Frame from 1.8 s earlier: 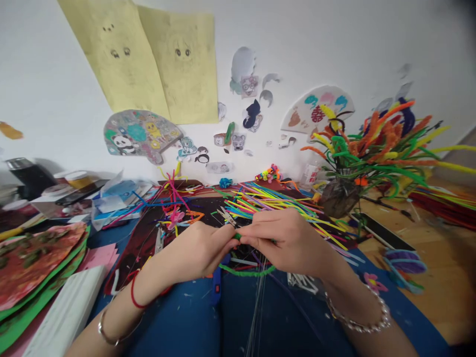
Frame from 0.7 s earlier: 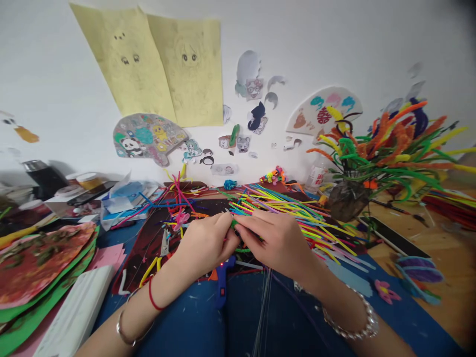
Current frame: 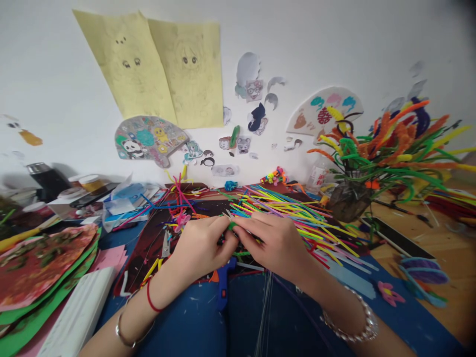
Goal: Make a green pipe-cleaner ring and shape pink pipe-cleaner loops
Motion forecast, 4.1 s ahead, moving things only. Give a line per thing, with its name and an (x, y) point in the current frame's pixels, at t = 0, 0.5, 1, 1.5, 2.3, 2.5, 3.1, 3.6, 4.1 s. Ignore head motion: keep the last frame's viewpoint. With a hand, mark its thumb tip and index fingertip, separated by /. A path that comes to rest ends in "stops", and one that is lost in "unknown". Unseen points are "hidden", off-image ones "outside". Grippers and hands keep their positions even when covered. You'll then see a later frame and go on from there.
green pipe-cleaner ring: (237, 238) (239, 240) (238, 239) (251, 259) (253, 252) (247, 239) (241, 213) (242, 240) (249, 208)
left hand: (228, 231)/(225, 243) (227, 230)/(224, 245) (231, 232)/(227, 240) (236, 242)/(229, 257) (231, 210)/(231, 225) (225, 204)/(226, 213) (207, 193)/(207, 203) (218, 202)/(217, 211) (214, 193)/(211, 206)
right hand: (239, 229)/(231, 224) (241, 229)/(233, 227) (240, 226)/(233, 226) (247, 237)/(246, 247) (257, 207)/(249, 211) (260, 199)/(254, 205) (269, 187)/(262, 193) (247, 202)/(242, 209) (280, 177)/(273, 188)

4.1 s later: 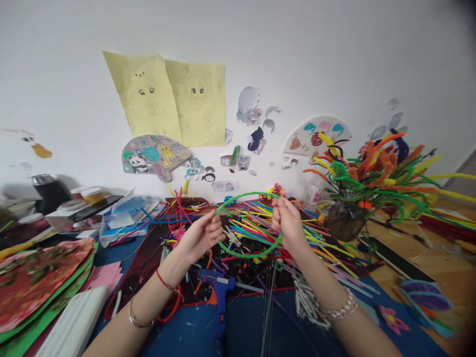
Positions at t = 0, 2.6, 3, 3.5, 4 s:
green pipe-cleaner ring: (250, 226) (223, 208) (237, 265) (243, 236) (236, 271)
left hand: (217, 211)/(214, 224) (207, 190)/(214, 190) (229, 216)/(228, 229) (220, 214)/(221, 226) (235, 232)/(233, 241)

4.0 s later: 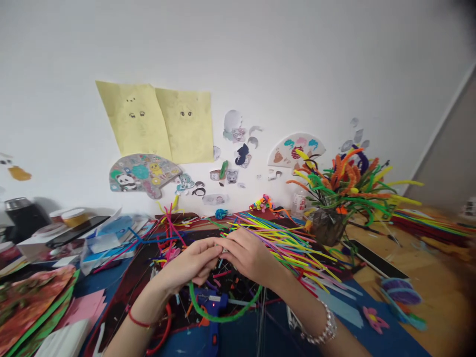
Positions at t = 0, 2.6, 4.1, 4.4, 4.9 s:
green pipe-cleaner ring: (225, 286) hidden (183, 261) stops
pink pipe cleaner: hidden hidden hidden (312, 140) (233, 313)
right hand: (224, 253)/(215, 241) (260, 240)/(261, 235) (265, 209)/(263, 205) (321, 145)/(309, 136) (233, 316)/(234, 318)

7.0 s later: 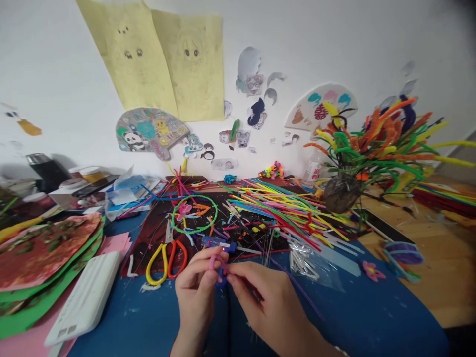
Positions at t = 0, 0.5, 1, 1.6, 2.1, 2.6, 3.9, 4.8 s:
pink pipe cleaner: (218, 264) (230, 251) (229, 281) (237, 275) (237, 270) (239, 265) (240, 278) (240, 256)
left hand: (214, 267)/(217, 271) (222, 258)/(227, 260) (239, 272)/(238, 268) (245, 273)/(242, 267) (239, 266)/(233, 259) (239, 262)/(238, 261) (240, 268)/(242, 279) (235, 261)/(236, 267)
right hand: (236, 278)/(225, 277) (248, 261)/(234, 253) (244, 276)/(227, 279) (238, 272)/(238, 276) (241, 258)/(236, 266) (241, 260)/(236, 264) (242, 263)/(243, 273) (246, 249)/(248, 255)

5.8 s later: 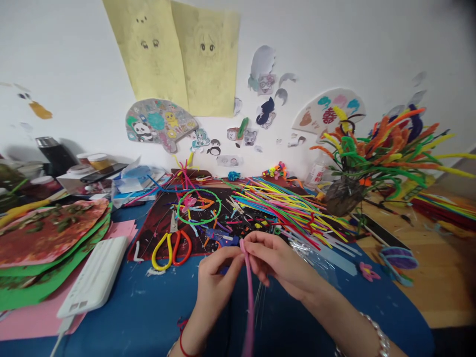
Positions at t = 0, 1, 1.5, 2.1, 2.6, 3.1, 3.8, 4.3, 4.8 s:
pink pipe cleaner: (245, 253) (239, 248) (243, 250) (254, 245) (249, 255) (246, 249) (246, 255) (241, 257) (239, 249)
left hand: (242, 256)/(246, 257) (240, 250)/(239, 255) (232, 259)/(243, 254) (241, 260)/(248, 256) (251, 261)/(251, 264) (249, 255)/(246, 260) (248, 255)/(244, 265) (244, 251)/(244, 254) (246, 255)/(248, 256)
right hand: (242, 242)/(245, 253) (240, 252)/(239, 254) (241, 252)/(234, 258) (254, 250)/(255, 259) (256, 255)/(260, 259) (262, 246)/(260, 249) (271, 270)/(258, 280) (260, 262)/(247, 262) (253, 255)/(245, 256)

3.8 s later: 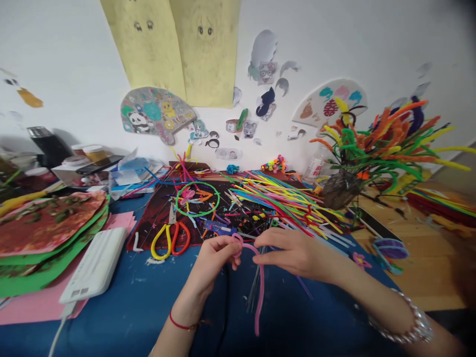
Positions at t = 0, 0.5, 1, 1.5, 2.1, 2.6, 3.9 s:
pink pipe cleaner: (242, 244) (238, 246) (236, 239) (242, 255) (235, 241) (234, 240) (243, 233)
left hand: (245, 244)/(241, 253) (241, 241)/(241, 243) (243, 244)/(245, 245) (245, 242)/(248, 250) (237, 236)/(240, 242) (235, 240)/(237, 239) (248, 244)/(246, 249)
right hand: (267, 258)/(254, 267) (256, 251)/(243, 251) (249, 244)/(242, 245) (249, 243)/(243, 247) (243, 239)/(241, 242) (239, 236)/(237, 241) (244, 241)/(247, 245)

